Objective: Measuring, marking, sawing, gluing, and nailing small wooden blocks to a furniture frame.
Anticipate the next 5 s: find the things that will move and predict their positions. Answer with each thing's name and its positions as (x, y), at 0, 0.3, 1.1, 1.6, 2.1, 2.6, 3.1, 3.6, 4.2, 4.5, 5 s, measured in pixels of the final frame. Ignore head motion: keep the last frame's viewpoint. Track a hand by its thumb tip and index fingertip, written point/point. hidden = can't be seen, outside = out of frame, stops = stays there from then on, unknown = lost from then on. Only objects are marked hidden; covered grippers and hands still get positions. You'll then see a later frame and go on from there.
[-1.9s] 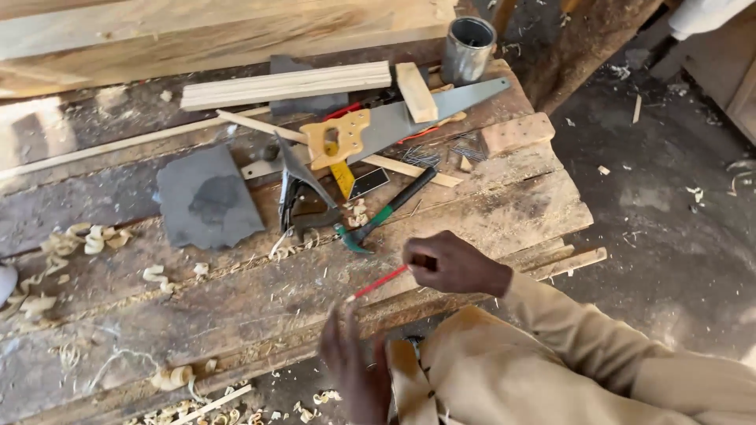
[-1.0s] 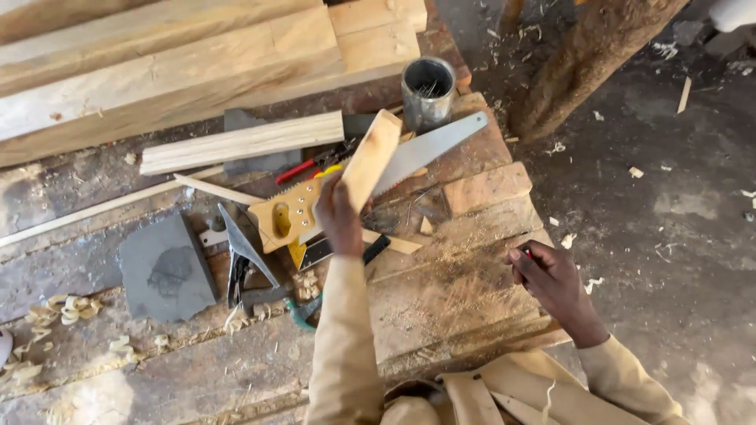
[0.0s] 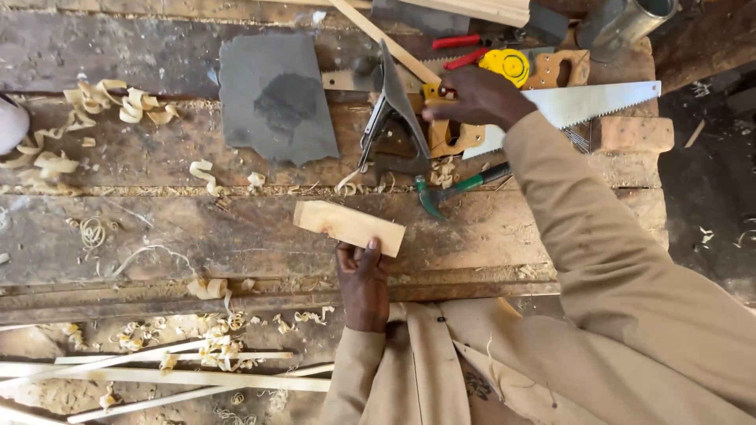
small wooden block: (350, 227) (344, 222) (386, 224) (377, 229) (384, 234) (432, 252) (434, 246) (450, 235) (456, 231) stops
red pencil: (446, 91) (472, 58) hidden hidden (555, 167) (552, 253) (527, 276) (470, 272) (491, 261) (503, 255) (473, 240)
hand saw with light wooden handle: (546, 112) (522, 107) (529, 104) (529, 104) (529, 104) (529, 104) (529, 104) (529, 104) hidden hidden hidden
try square with yellow blade and black handle: (432, 93) (432, 93) (455, 144) (474, 160) (539, 132) (528, 217) (497, 236) (432, 247) (430, 241) stops
claw hammer with green and black handle: (468, 184) (468, 184) (468, 184) (487, 173) (498, 156) stops
left hand: (375, 244)/(361, 237) (365, 235)/(365, 234) (379, 250)/(375, 212) (372, 243)/(370, 218) (381, 245)/(370, 210) (412, 275)/(413, 233) (399, 268)/(397, 248) (404, 234)/(404, 224) (444, 276)/(433, 238) (440, 276)/(434, 243) (437, 276)/(432, 246)
right hand: (431, 117)/(440, 79) (468, 67)/(469, 71) (461, 181)/(467, 146) (490, 185)/(488, 174) (534, 167)/(528, 156) (548, 221)/(551, 234) (515, 256)/(516, 248) (452, 268)/(450, 260) (465, 244)/(462, 258) (521, 228)/(481, 244) (464, 236)/(461, 226)

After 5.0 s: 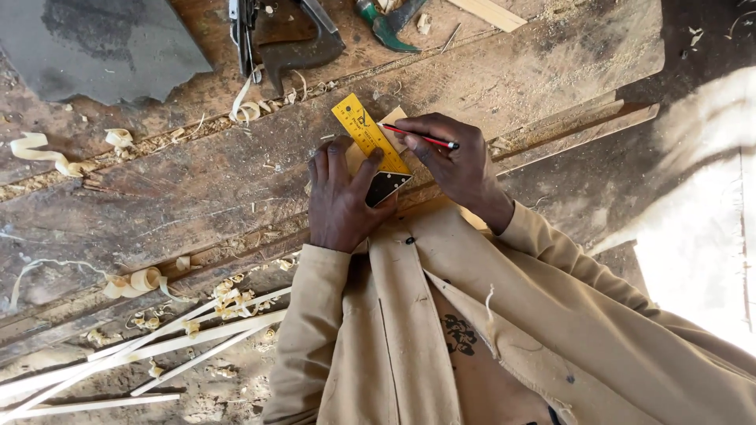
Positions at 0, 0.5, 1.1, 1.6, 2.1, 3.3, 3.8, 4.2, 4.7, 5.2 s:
small wooden block: (386, 132) (390, 132) (394, 133) (394, 150) (420, 133) (419, 133) (430, 134) (433, 133) (438, 123) (434, 121)
red pencil: (419, 136) (427, 132) (427, 162) (530, 134) (443, 184) (486, 140) (490, 143) (487, 152) (487, 147) (477, 143)
try square with yellow blade and black handle: (374, 145) (375, 146) (388, 149) (499, 104) (407, 121) (406, 118) (416, 121) (419, 120) (423, 112) (417, 108)
left hand: (393, 189)/(377, 155) (395, 192)/(378, 153) (381, 187)/(364, 138) (378, 178)/(379, 151) (400, 175)/(399, 150) (402, 173)/(400, 151) (408, 175)/(407, 158) (407, 170)/(409, 157) (411, 161)/(415, 151) (403, 159)/(412, 146)
right hand: (407, 134)/(399, 121) (413, 134)/(402, 124) (413, 180)/(412, 170) (476, 151)/(505, 126) (416, 187)/(415, 166) (464, 136)/(453, 130) (474, 146)/(465, 132) (481, 147)/(469, 140) (478, 143)/(468, 138) (471, 142)/(457, 136)

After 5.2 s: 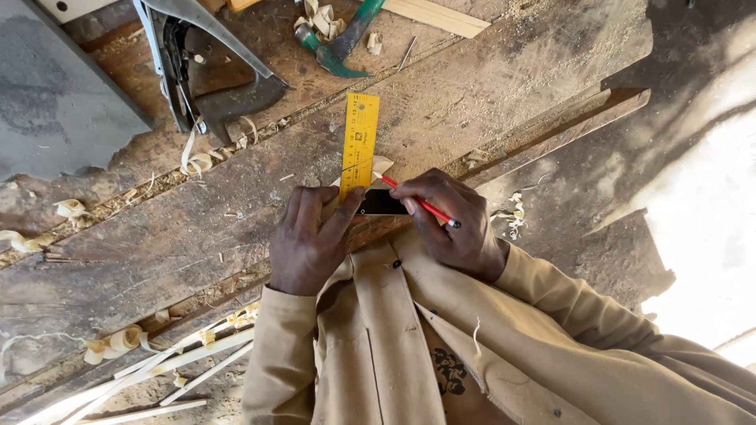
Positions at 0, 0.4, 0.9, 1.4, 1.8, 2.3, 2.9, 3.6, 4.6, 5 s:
small wooden block: (379, 166) (374, 171) (323, 184) (357, 139) (354, 123) (349, 120) (351, 117) (348, 124) (327, 200) (336, 197)
red pencil: (417, 199) (418, 138) (465, 98) (409, 154) (429, 140) (413, 147) (410, 145) (389, 155) (303, 66) (309, 123)
try square with yellow blade and black handle: (359, 155) (357, 154) (410, 119) (355, 164) (350, 147) (333, 132) (337, 135) (349, 152) (204, 197) (216, 202)
claw hammer with green and black handle: (363, 17) (363, 17) (363, 17) (363, 17) (363, 17) (363, 17) (363, 17) (363, 17) (363, 17) (388, 65)
left hand: (350, 210)/(358, 196) (357, 218)/(354, 198) (317, 194)/(301, 166) (321, 150)/(306, 125) (318, 133)/(297, 111) (301, 119)/(296, 115) (304, 120)/(296, 113) (315, 135)/(293, 119) (266, 221)/(239, 209) (337, 229)/(314, 204)
right hand: (410, 199)/(395, 193) (405, 163)/(380, 157) (416, 144)/(429, 113) (371, 178)/(369, 144) (391, 155)/(387, 117) (386, 127)/(386, 125) (386, 123)/(383, 126) (367, 150)/(356, 136) (316, 97)/(332, 44) (272, 51)/(259, 36)

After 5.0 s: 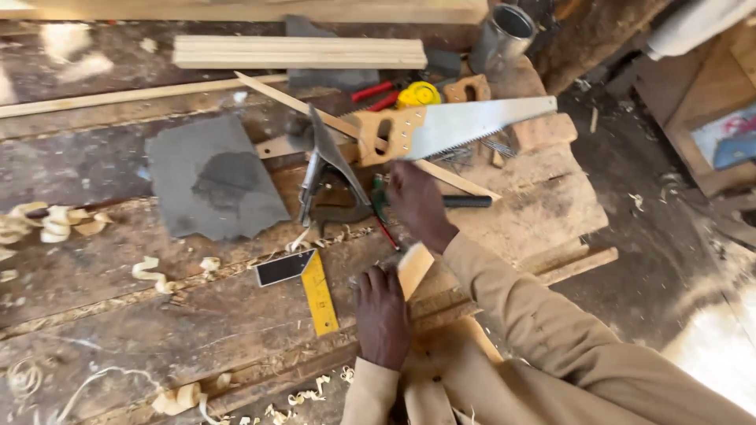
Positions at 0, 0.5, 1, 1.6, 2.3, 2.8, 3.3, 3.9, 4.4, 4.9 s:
small wooden block: (412, 270) (460, 209) (498, 158) (589, 139) stops
hand saw with light wooden handle: (449, 126) (512, 118) outside (703, 201) (624, 181) (610, 194) (619, 174) (617, 169) (587, 234) (629, 147)
claw hammer with green and black handle: (446, 201) (431, 141) stops
left hand: (404, 301)/(395, 275) (452, 242)/(465, 225) (482, 179)/(479, 165) (573, 148)/(575, 127) (564, 144)/(601, 125) stops
right hand: (391, 181)/(384, 174) (434, 134)/(482, 99) outside outside (661, 226)/(653, 219) (649, 244)/(642, 235) (647, 220)/(651, 205) (644, 212)/(648, 200) (622, 289)/(620, 277) (662, 186)/(657, 177)

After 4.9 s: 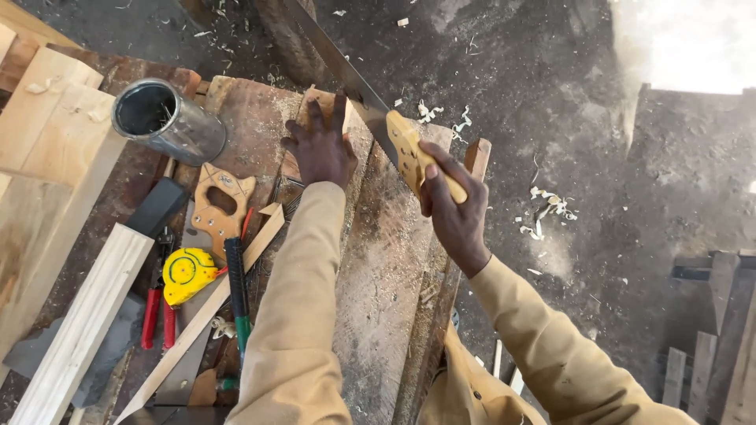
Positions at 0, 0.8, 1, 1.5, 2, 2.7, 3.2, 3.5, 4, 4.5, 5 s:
hand saw with light wooden handle: (376, 116) (374, 114) (375, 126) (417, 187) (359, 103) (390, 157) (405, 195) (361, 125) (348, 97) (353, 116) (345, 103)
left hand: (341, 137)/(335, 90) (337, 138)/(336, 93) (339, 137)/(335, 94) (338, 139)/(335, 96) (342, 140)/(302, 93) (344, 136)/(314, 101) stops
right hand: (432, 171)/(422, 149) (436, 166)/(425, 139) (432, 184)/(422, 157) (485, 248)/(473, 223) (409, 160)/(403, 129) (437, 220)/(430, 191) (456, 260)/(450, 232) (406, 187)/(400, 162) (386, 166)/(381, 140) (399, 191)/(392, 164) (382, 163)/(377, 139)

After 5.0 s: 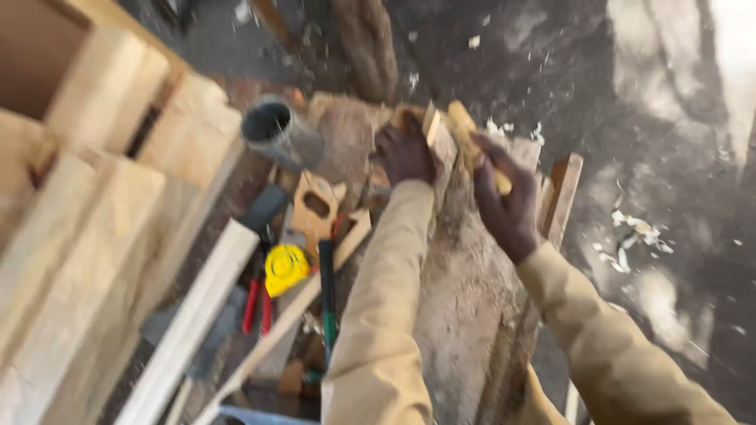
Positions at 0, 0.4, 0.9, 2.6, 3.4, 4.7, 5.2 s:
hand saw with light wooden handle: (455, 116) (490, 195) (511, 227) (466, 119) (476, 132) (517, 228) (530, 238)
right hand: (486, 171)/(481, 150) (527, 248)/(523, 222) (551, 298)/(553, 268) (495, 167)/(484, 150) (517, 203)/(506, 184) (580, 308)/(573, 283) (576, 310)/(575, 289)

